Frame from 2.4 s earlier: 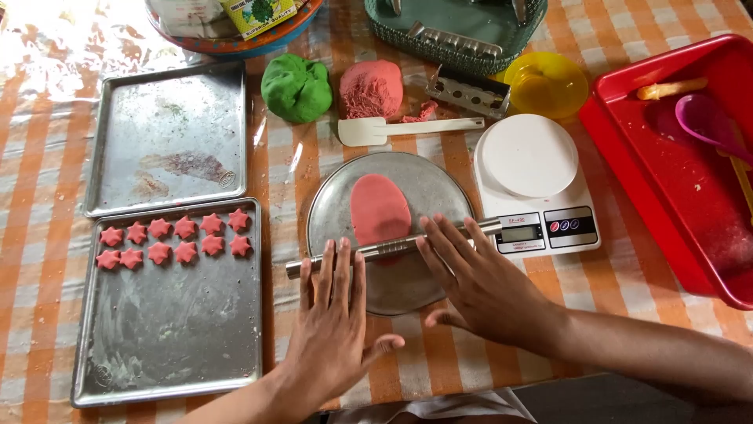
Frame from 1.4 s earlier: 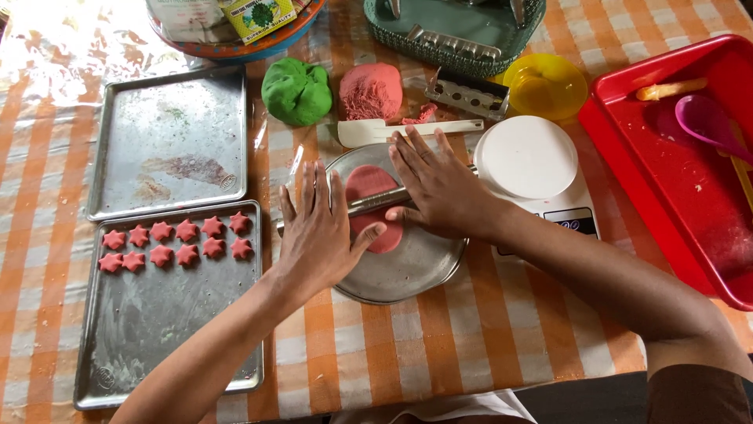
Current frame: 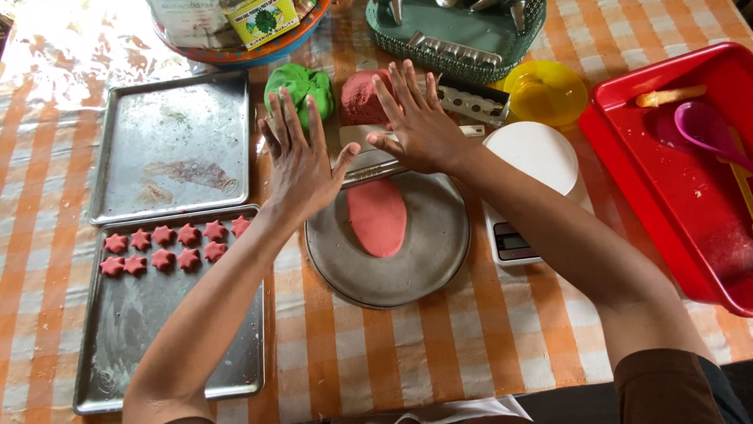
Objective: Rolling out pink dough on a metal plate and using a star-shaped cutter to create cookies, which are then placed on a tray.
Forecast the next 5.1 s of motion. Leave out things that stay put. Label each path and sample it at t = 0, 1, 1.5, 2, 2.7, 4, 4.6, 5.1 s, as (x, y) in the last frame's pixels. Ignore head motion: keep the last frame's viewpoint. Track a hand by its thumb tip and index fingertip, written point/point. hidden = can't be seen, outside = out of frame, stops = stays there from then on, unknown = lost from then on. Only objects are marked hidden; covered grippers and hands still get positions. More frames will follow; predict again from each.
steel rolling pin: (374, 172) (381, 203) (383, 215) (387, 229) (389, 238) (393, 257) (385, 230) (380, 214)
left hand: (357, 147)/(308, 95) (385, 224)/(340, 166) (391, 260)/(346, 196) (397, 306)/(356, 227) (393, 303)/(348, 224) (394, 331)/(344, 253) (381, 266)/(330, 201) (377, 234)/(325, 188)
right hand: (367, 138)/(374, 78) (386, 218)/(391, 149) (395, 259)/(397, 182) (411, 298)/(405, 210) (421, 306)/(417, 215) (425, 325)/(429, 236) (411, 263)/(414, 184) (396, 230)/(406, 162)

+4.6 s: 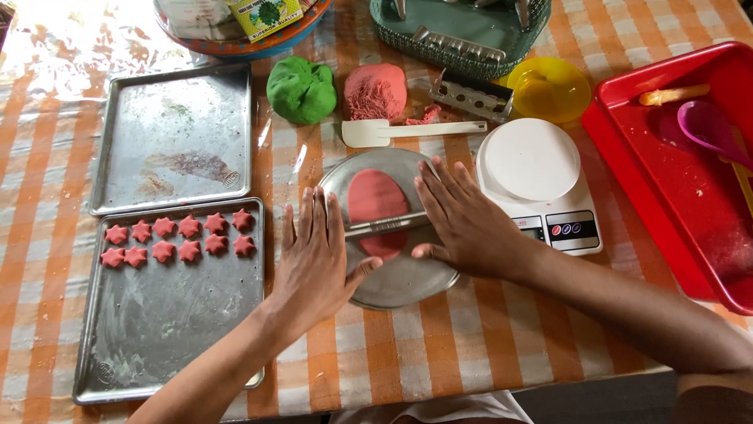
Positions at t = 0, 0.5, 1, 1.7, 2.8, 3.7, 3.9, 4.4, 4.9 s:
steel rolling pin: (386, 225) (382, 210) (378, 198) (378, 184) (375, 177) (378, 197) (380, 205) (383, 216) (390, 236)
left hand: (382, 262)/(331, 195) (378, 229)/(326, 182) (369, 194)/(317, 153) (357, 168)/(309, 112) (348, 144)/(303, 93) (372, 189)/(327, 143) (377, 206)/(333, 156) (386, 242)/(342, 187) (396, 295)/(356, 222)
right hand: (412, 259)/(416, 180) (397, 226)/(408, 157) (385, 182)/(393, 120) (381, 147)/(383, 87) (378, 132)/(382, 75) (385, 176)/(390, 132) (390, 196)/(395, 142) (400, 233)/(400, 162) (418, 279)/(419, 196)

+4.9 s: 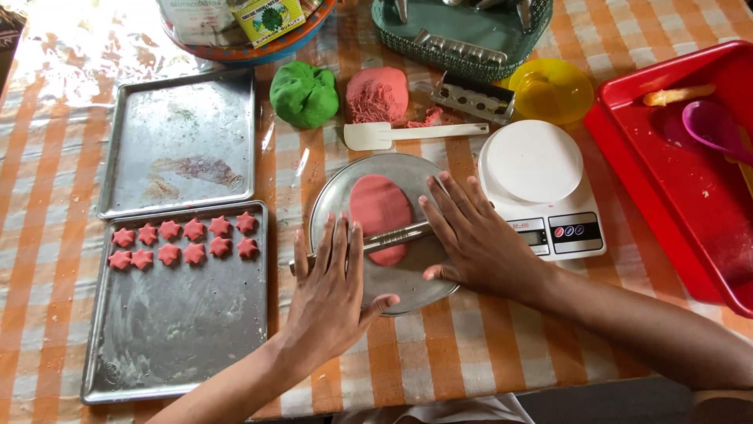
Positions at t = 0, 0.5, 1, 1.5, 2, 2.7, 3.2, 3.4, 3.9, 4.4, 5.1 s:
steel rolling pin: (392, 239) (397, 250) (388, 231) (383, 211) (380, 192) (378, 177) (377, 173) (374, 164) (377, 180) (381, 199) (387, 224)
left hand: (399, 298)/(358, 225) (404, 328)/(363, 251) (394, 270)/(352, 212) (379, 218)/(338, 168) (368, 182)/(325, 129) (349, 151)/(306, 102) (353, 152)/(307, 103) (346, 133)/(300, 89) (362, 170)/(317, 123) (382, 227)/(337, 172) (391, 293)/(349, 220)
right hand: (421, 282)/(421, 199) (427, 313)/(429, 225) (406, 260)/(414, 183) (391, 215)/(391, 148) (381, 175)/(382, 125) (377, 133)/(385, 82) (376, 147)/(381, 88) (374, 131)/(381, 74) (378, 175)/(387, 115) (401, 243)/(404, 163) (423, 299)/(419, 217)

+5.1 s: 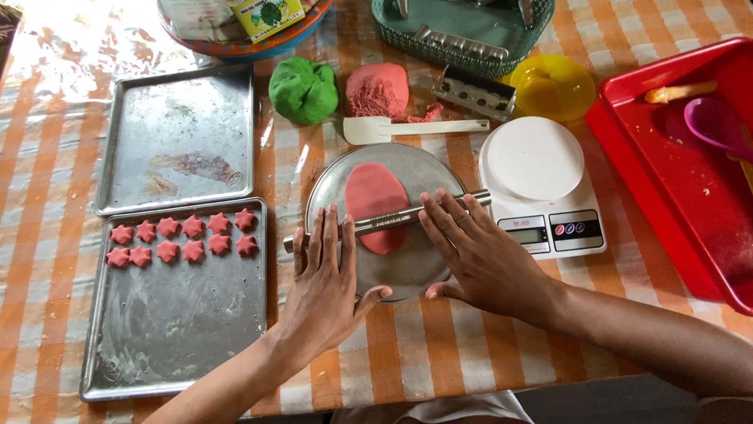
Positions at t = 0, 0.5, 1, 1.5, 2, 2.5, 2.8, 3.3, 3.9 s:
steel rolling pin: (387, 220) (388, 219) (379, 192) (374, 163) (372, 156) (377, 175) (378, 190) (383, 208) (384, 214)
left hand: (391, 289)/(349, 216) (388, 287)/(349, 214) (377, 224)/(336, 171) (364, 159)/(312, 104) (357, 139)/(306, 88) (373, 178)/(325, 131) (387, 219)/(335, 166) (395, 273)/(346, 203) (388, 261)/(345, 191)
right hand: (423, 295)/(419, 214) (420, 292)/(422, 209) (396, 237)/(403, 159) (373, 162)/(379, 87) (368, 141)/(374, 73) (376, 186)/(385, 120) (390, 228)/(397, 151) (399, 281)/(408, 199) (402, 257)/(417, 181)

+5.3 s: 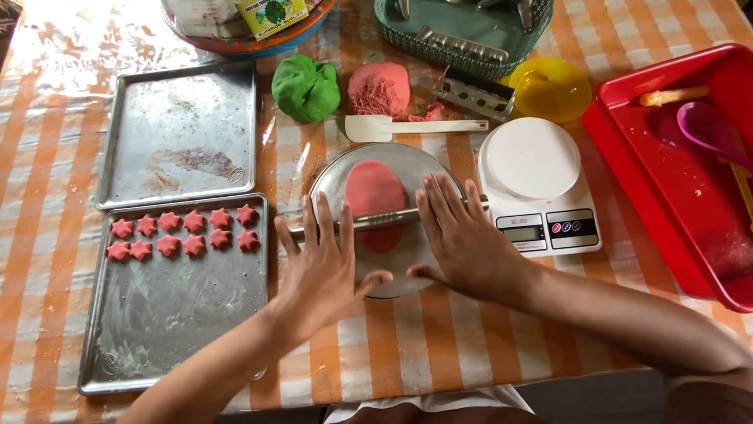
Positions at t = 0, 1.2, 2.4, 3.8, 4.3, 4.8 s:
steel rolling pin: (387, 218) (379, 170) (379, 168) (386, 211) (388, 226) (389, 230)
left hand: (393, 275)/(345, 201) (365, 154)/(327, 94) (371, 155)/(330, 103) (395, 262)/(352, 200) (397, 304)/(359, 227) (398, 312)/(356, 233)
right hand: (405, 276)/(420, 194) (375, 147)/(376, 83) (371, 136)/(381, 81) (404, 265)/(415, 185) (418, 298)/(420, 211) (424, 305)/(421, 222)

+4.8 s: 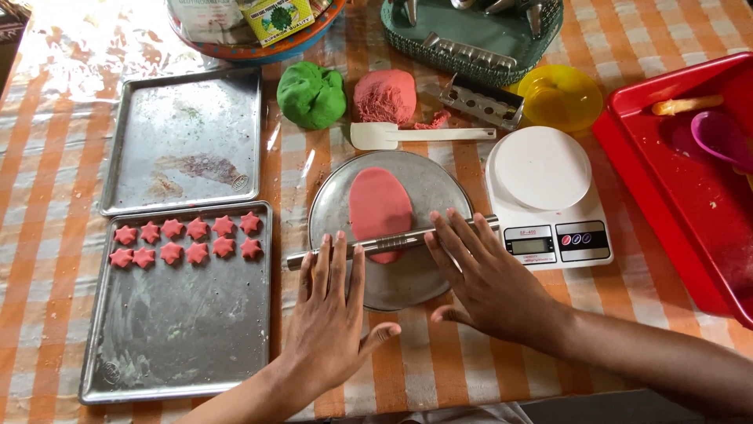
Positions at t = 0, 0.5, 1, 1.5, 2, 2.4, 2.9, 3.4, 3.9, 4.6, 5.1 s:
steel rolling pin: (393, 243) (387, 222) (384, 203) (381, 186) (379, 173) (378, 163) (377, 159) (378, 169) (380, 184) (386, 211) (389, 226)
left hand: (402, 326)/(359, 246) (393, 271)/(348, 204) (387, 218)/(341, 177) (376, 175)/(330, 132) (368, 153)/(321, 98) (359, 127)/(309, 76) (351, 117)/(305, 71) (363, 150)/(320, 95) (379, 190)/(339, 138) (401, 256)/(352, 196) (394, 293)/(358, 220)
right hand: (428, 320)/(426, 235) (412, 266)/(419, 186) (397, 223)/(410, 154) (383, 186)/(395, 116) (383, 156)/(383, 91) (379, 134)/(383, 72) (374, 119)/(380, 61) (381, 145)/(385, 81) (388, 191)/(392, 123) (409, 260)/(420, 179) (423, 292)/(427, 209)

